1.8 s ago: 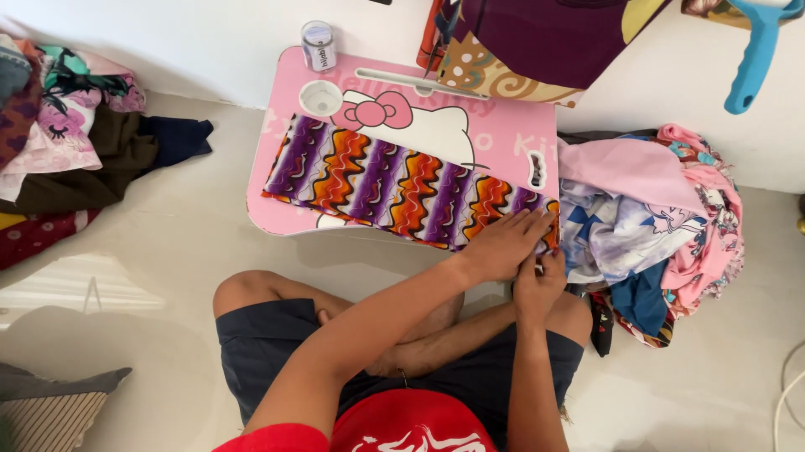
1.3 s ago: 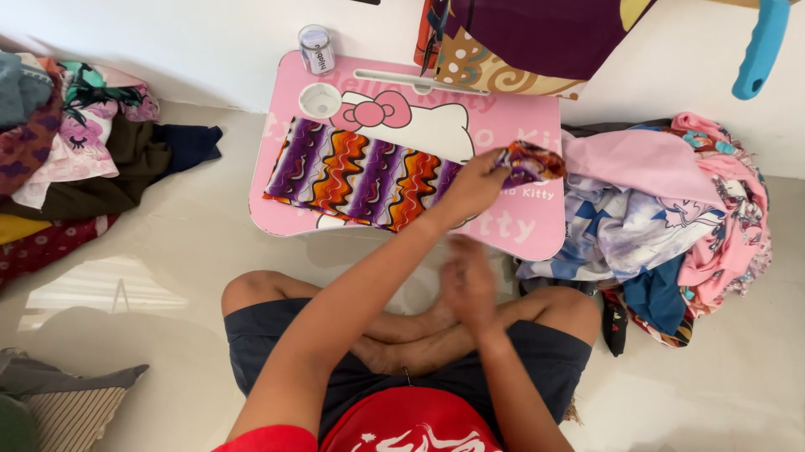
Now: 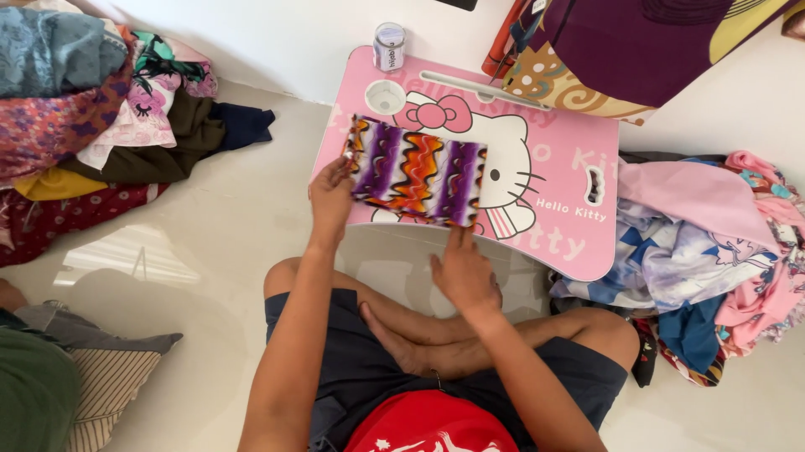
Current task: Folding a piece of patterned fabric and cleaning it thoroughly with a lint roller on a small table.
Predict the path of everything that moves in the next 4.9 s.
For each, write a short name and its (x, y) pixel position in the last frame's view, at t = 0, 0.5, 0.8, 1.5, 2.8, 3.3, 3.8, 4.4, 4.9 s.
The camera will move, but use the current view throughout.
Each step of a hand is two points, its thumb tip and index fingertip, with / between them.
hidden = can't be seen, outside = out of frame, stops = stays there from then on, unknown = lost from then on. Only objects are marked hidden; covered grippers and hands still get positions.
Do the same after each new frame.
purple and orange wavy-patterned fabric: (418, 173) (448, 173) (438, 170) (430, 167) (431, 158) (431, 163) (438, 161) (439, 163) (429, 183)
left hand: (349, 184)/(341, 158) (384, 186)/(384, 148) (371, 175)/(380, 146) (368, 185)/(370, 154) (440, 180)/(426, 148) (415, 188)/(395, 141) (428, 175)/(418, 127) (420, 182)/(415, 127) (460, 265)/(461, 211)
right hand: (434, 260)/(458, 226) (463, 253)/(485, 219) (460, 244)/(480, 219) (467, 201)/(479, 177) (444, 170)/(462, 137) (440, 172)/(474, 143) (428, 194)/(471, 149) (461, 192)/(502, 162) (596, 233)/(611, 212)

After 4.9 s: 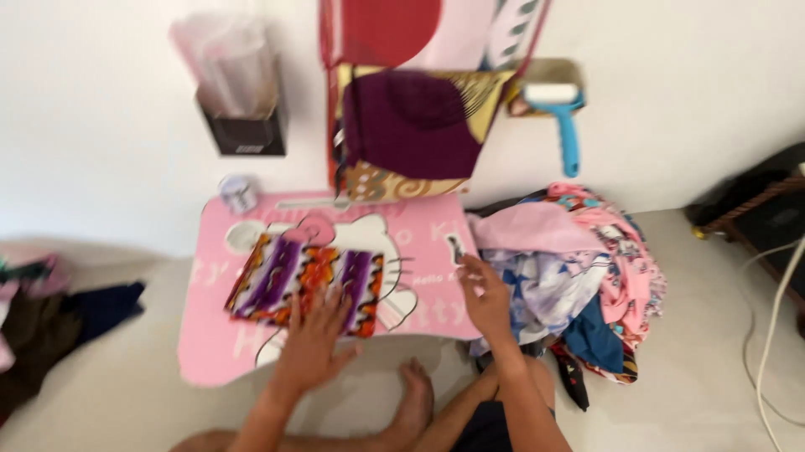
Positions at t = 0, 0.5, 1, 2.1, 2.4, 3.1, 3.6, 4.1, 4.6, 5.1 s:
purple and orange wavy-patterned fabric: (309, 281) (312, 271) (306, 267) (302, 271) (304, 270) (303, 266) (306, 269) (304, 267) (286, 270) (293, 265)
blue-handled lint roller: (560, 116) (583, 99) (495, 193) (259, 277) (249, 276) (349, 291) (293, 283) (245, 272) (361, 271) (322, 267)
left hand: (362, 347)/(347, 296) (378, 335)/(382, 321) (375, 347)/(377, 320) (373, 349)/(371, 317) (378, 350)/(374, 318) (380, 349)/(376, 320) (374, 347)/(373, 322) (372, 348)/(369, 324) (367, 343)/(359, 312) (390, 341)/(374, 296)
right hand: (461, 278)/(465, 258) (575, 131)/(595, 114) (517, 222)/(532, 194) (292, 275)/(274, 265) (285, 275)/(264, 265) (383, 289)/(363, 280) (330, 285)/(309, 274) (281, 277)/(261, 262) (392, 284)/(383, 264) (348, 280)/(340, 261)

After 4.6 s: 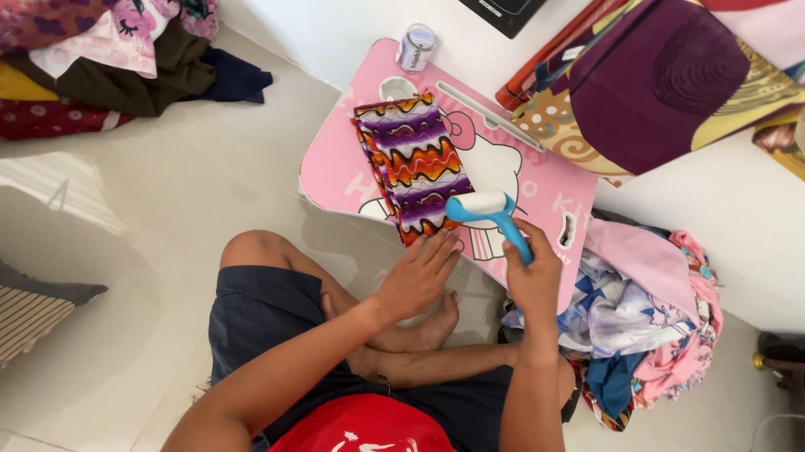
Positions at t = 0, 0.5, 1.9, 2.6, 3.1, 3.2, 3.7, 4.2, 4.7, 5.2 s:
purple and orange wavy-patterned fabric: (415, 167) (411, 165) (412, 165) (411, 157) (410, 162) (414, 161) (440, 174) (446, 182) (449, 182) (450, 190)
blue-handled lint roller: (492, 216) (461, 184) (523, 228) (467, 166) (441, 91) (460, 101) (565, 191) (534, 192) (545, 175) (549, 247)
left hand: (442, 279)/(458, 249) (450, 289)/(467, 242) (428, 271)/(438, 229) (414, 262)/(433, 222) (404, 240)/(427, 217) (403, 233)/(426, 216) (484, 258)/(494, 237) (452, 264)/(458, 228) (437, 252)/(455, 223) (421, 248)/(447, 231)
right hand: (508, 245)/(513, 222) (473, 216)/(474, 193) (525, 260)/(535, 240) (468, 199)/(470, 177) (454, 130)/(457, 107) (470, 142)/(474, 117) (544, 227)/(563, 209) (510, 229)/(522, 212) (522, 215)/(535, 199) (503, 285)/(518, 262)

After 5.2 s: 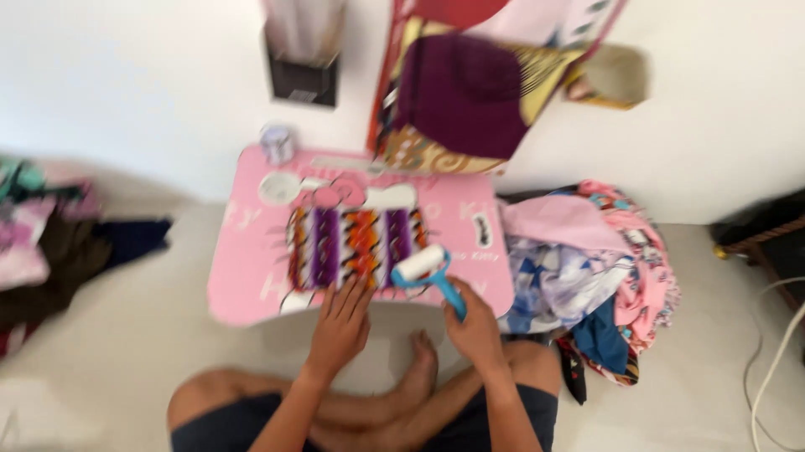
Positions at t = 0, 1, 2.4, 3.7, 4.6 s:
purple and orange wavy-patterned fabric: (358, 249) (348, 251) (372, 199) (370, 251) (376, 255)
blue-handled lint roller: (430, 274) (655, 96) (634, 124) stops
left hand: (361, 311)/(373, 286) (357, 310)/(357, 290) (313, 181)/(315, 164) (318, 274)/(303, 270) (309, 247)/(305, 234)
right hand: (444, 307)/(447, 279) (636, 134)/(663, 114) (437, 183)/(439, 173) (394, 242)/(411, 217) (305, 284)/(320, 242)

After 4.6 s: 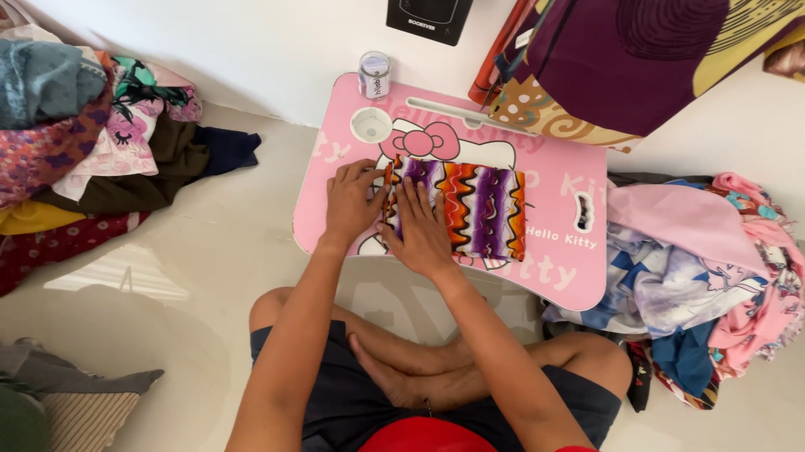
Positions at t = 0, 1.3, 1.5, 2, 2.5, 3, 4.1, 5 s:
purple and orange wavy-patterned fabric: (455, 210) (449, 223) (447, 219) (453, 228) (430, 196) (429, 201) (438, 191) (427, 197)
blue-handled lint roller: outside outside outside outside (553, 187) (435, 165) (393, 210) (396, 181)
left hand: (387, 190)/(385, 175) (414, 224)/(396, 185) (412, 222)/(392, 181) (455, 229)/(444, 176) (523, 292)/(508, 246) (525, 297)/(510, 246) (514, 303)/(514, 250) (409, 255)/(386, 217)
right hand: (379, 227)/(400, 186) (536, 245)/(555, 223) (758, 214)/(782, 216) outside (579, 219)/(580, 190) (463, 175)/(449, 158) (422, 217)/(405, 203) (412, 203)/(412, 182)

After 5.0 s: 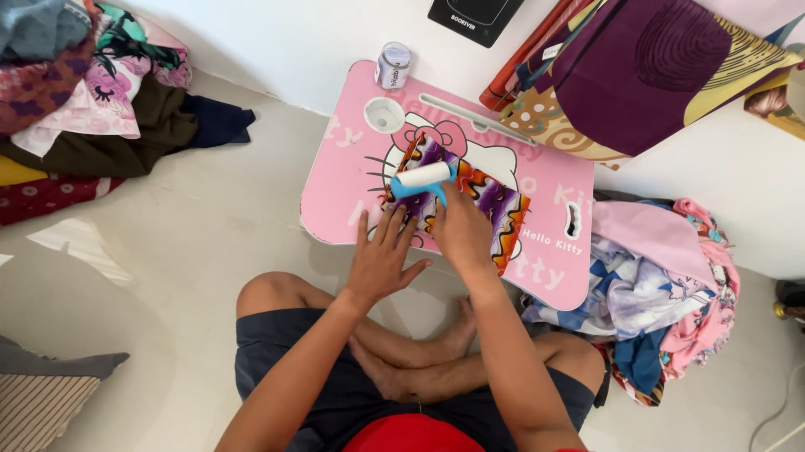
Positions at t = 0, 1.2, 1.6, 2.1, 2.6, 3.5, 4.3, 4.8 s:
blue-handled lint roller: (429, 183) (419, 138) (488, 218) (503, 221) (531, 228) (497, 176) (502, 201) (453, 163)
right hand: (442, 207)/(442, 187) (434, 162)/(432, 139) (515, 237)/(503, 218) (526, 241)/(516, 223) (552, 247)/(542, 229) (504, 203)/(504, 181) (507, 229)/(513, 204) (460, 190)/(462, 168)

